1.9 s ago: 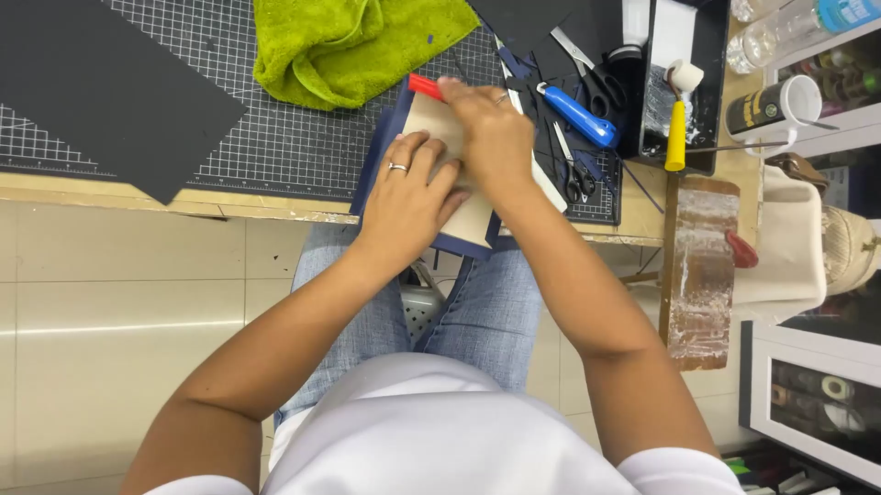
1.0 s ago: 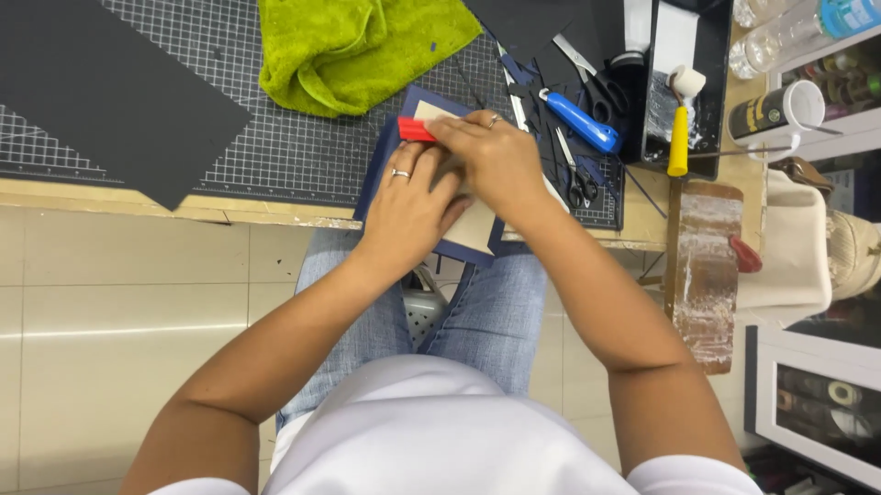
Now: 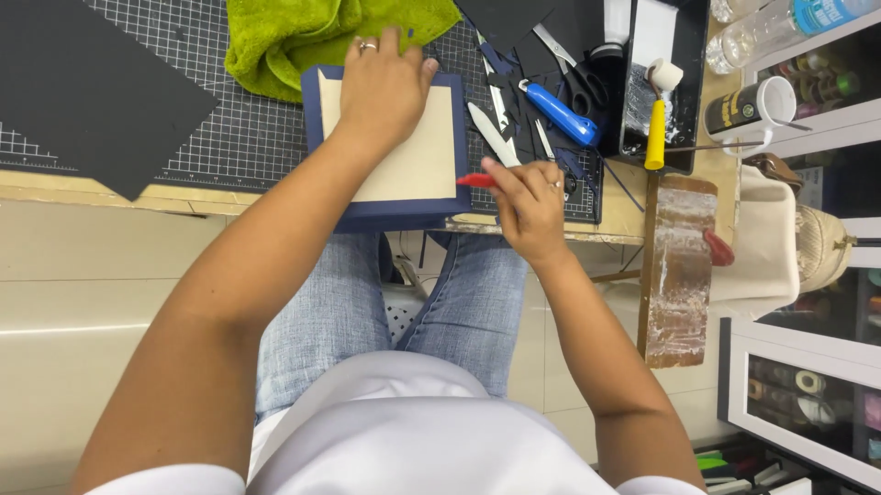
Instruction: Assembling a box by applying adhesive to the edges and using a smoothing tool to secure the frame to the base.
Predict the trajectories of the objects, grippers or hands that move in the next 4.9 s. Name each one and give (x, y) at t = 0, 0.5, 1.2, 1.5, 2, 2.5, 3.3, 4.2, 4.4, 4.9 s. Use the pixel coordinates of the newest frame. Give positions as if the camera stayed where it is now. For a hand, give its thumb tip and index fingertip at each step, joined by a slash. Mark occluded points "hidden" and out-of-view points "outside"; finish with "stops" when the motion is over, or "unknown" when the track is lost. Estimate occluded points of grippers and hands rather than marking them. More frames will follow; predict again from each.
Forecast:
red plastic smoothing tool: (478, 180) (471, 133) (468, 94) (474, 165) (473, 188) (475, 195) (460, 83) (494, 107) (488, 161) (487, 128)
left hand: (436, 61)/(415, 53) (433, 64)/(414, 70) (433, 63)/(415, 64) (438, 63)/(417, 68) (440, 64)/(417, 68) (438, 64)/(415, 74) (438, 63)/(418, 67) stops
right hand: (497, 183)/(490, 163) (485, 138)/(480, 111) (477, 105)/(473, 75) (488, 172)/(481, 146) (485, 192)/(477, 171) (489, 197)/(481, 181) (477, 89)/(466, 69) (495, 118)/(496, 93) (490, 170)/(492, 148) (486, 139)/(494, 111)

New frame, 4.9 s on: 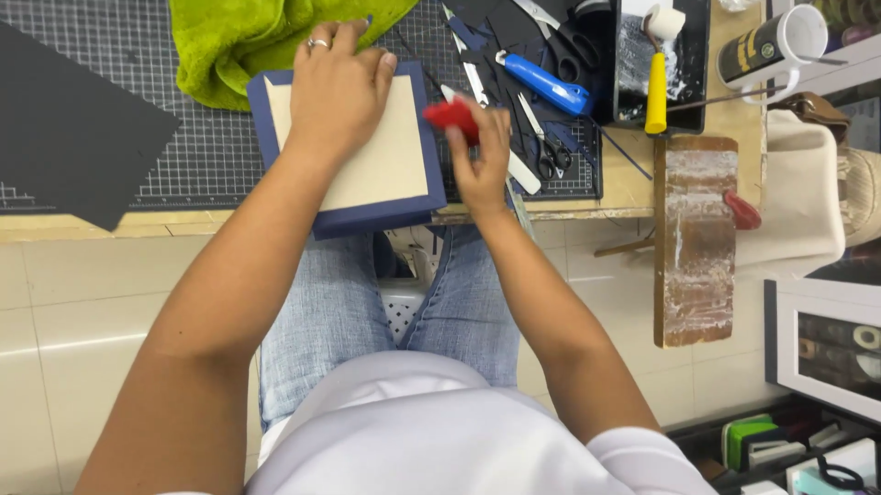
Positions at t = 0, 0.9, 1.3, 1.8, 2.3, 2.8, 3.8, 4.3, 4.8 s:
red plastic smoothing tool: (452, 117) (439, 47) (429, 93) (427, 63) (427, 135) (500, 195) (464, 156) (435, 65) (478, 137)
right hand: (452, 129)/(456, 98) (462, 63)/(441, 39) (439, 117)/(438, 90) (436, 89)/(434, 53) (460, 147)/(437, 128) (481, 196)/(505, 161) (449, 148)/(475, 107) (434, 36)/(447, 32) (465, 133)/(473, 118)

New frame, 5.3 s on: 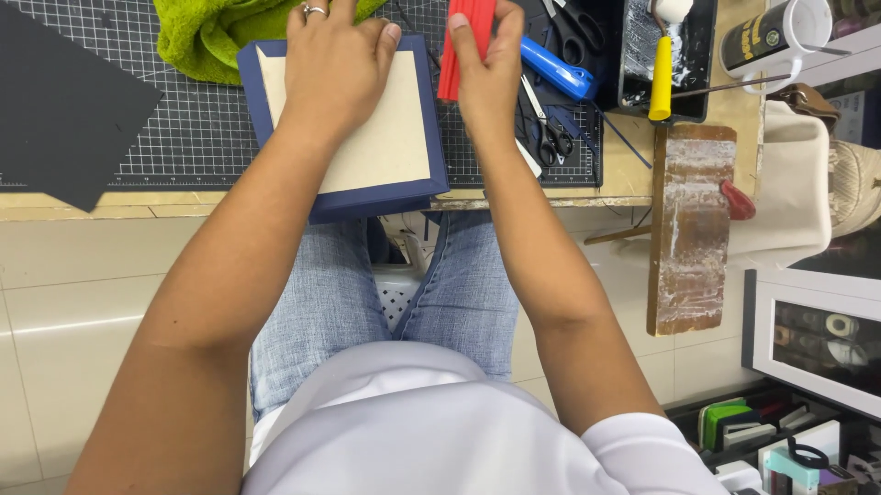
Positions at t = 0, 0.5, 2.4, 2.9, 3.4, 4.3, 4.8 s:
navy blue box with beige panel: (344, 124) (344, 124) hidden (351, 131) (331, 134) (287, 138) (358, 124)
red plastic smoothing tool: (465, 41) (435, 22) (451, 204) (480, 203) (502, 147) (498, 206) (471, 178)
right hand: (458, 18)/(474, 14) outside/(461, 4) (459, 213)/(468, 196) (473, 214)/(487, 200) (516, 144)/(533, 111) (504, 182)/(504, 166) (463, 184)/(481, 163)

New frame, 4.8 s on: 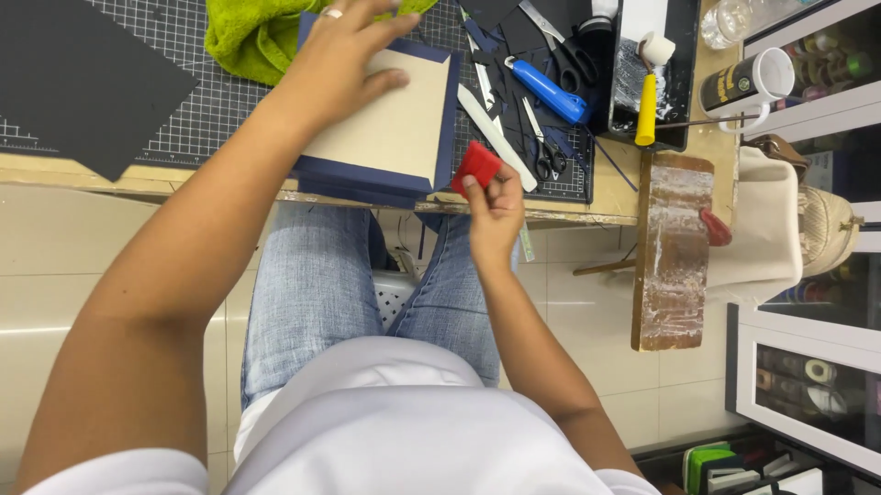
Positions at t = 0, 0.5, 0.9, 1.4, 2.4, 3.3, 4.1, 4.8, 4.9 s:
navy blue box with beige panel: (377, 117) (378, 127) (378, 124) (379, 128) (329, 119) (314, 140) (317, 141) (386, 124) (388, 113)
red plastic smoothing tool: (476, 168) (453, 108) (456, 78) (483, 206) (581, 142) (583, 159) stops
small black-handled scissors: (542, 147) (542, 147) (542, 147) (542, 147) (542, 147) (427, 132) (449, 122) (535, 130) (539, 133)
left hand: (406, 76)/(423, 13) (416, 84)/(426, 54) (417, 83)/(428, 51) (419, 85)/(425, 57) (381, 171)/(371, 162) (337, 126)/(331, 109) (344, 135)/(337, 120) (409, 86)/(398, 62) (367, 84)/(347, 41)
right hand: (467, 181)/(485, 163) (469, 131)/(459, 99) (466, 103)/(470, 73) (489, 219)/(488, 198) (552, 165)/(565, 161) (422, 172)/(459, 149) (440, 154)/(467, 154) (531, 135)/(532, 126) (501, 130)/(499, 126)

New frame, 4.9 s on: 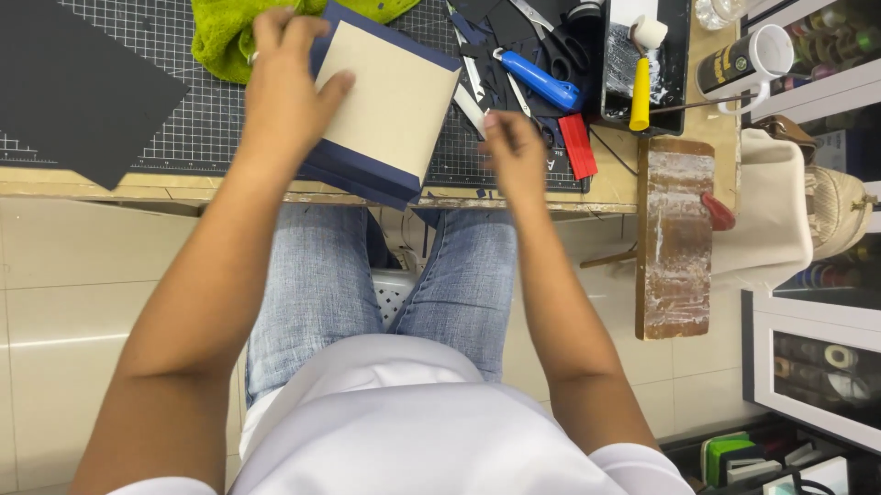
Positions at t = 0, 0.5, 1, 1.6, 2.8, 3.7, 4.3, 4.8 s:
navy blue box with beige panel: (374, 107) (375, 126) (374, 138) (370, 148) (372, 154) (392, 143) (402, 139) (407, 141)
yellow-handled glue roller: (643, 76) (643, 76) (642, 73) (651, 36) (652, 43) (635, 86) (473, 104) (464, 81)
left hand: (352, 79)/(329, 37) (426, 140)/(445, 96) (444, 79)/(450, 38) (432, 50)/(430, 58) (433, 54)/(427, 61) (435, 46)/(420, 58) outside/(445, 15) outside
right hand: (490, 120)/(489, 116) (455, 124)/(462, 137) (625, 95)/(659, 77) (651, 52)/(661, 29) (651, 65)/(662, 43) (635, 129)/(650, 88) (482, 147)/(485, 109) (475, 121)/(477, 80)

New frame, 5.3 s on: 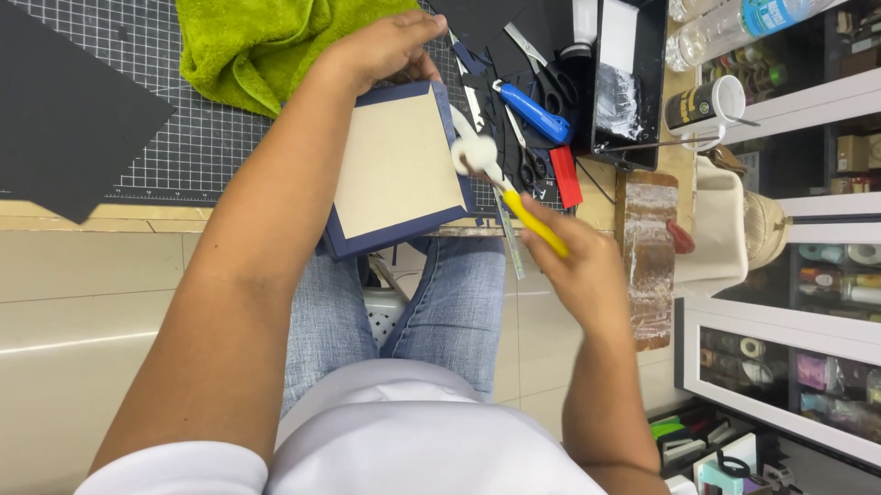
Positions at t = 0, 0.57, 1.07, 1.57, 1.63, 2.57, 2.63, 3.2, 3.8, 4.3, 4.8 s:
navy blue box with beige panel: (394, 166) (389, 170) (385, 164) (382, 163) (383, 163) (356, 164) (356, 164) (356, 164) (364, 160) stops
red plastic smoothing tool: (566, 176) (566, 176) (566, 176) (566, 176) (566, 176) (566, 176) (566, 176) (563, 173) (475, 183) (454, 77) (488, 240)
yellow-handled glue roller: (512, 198) (509, 220) (524, 245) (539, 253) (546, 249) (630, 132) (629, 131) (641, 145) stops
green towel: (273, 41) (273, 41) (273, 41) (273, 41) (273, 41) (303, 51) (304, 52) (287, 51) (286, 75) stops
left hand: (444, 22)/(443, 27) (447, 26)/(462, 29) (437, 31)/(443, 70) stops
right hand: (523, 235)/(528, 195) (515, 259)/(522, 218) (530, 282)/(537, 242) (542, 291)/(550, 255) (545, 287)/(555, 250) (621, 149)/(637, 132) (614, 148)/(638, 130) (567, 185)/(587, 172) (473, 204)/(477, 187) (456, 96)/(453, 80) (479, 248)/(492, 229)

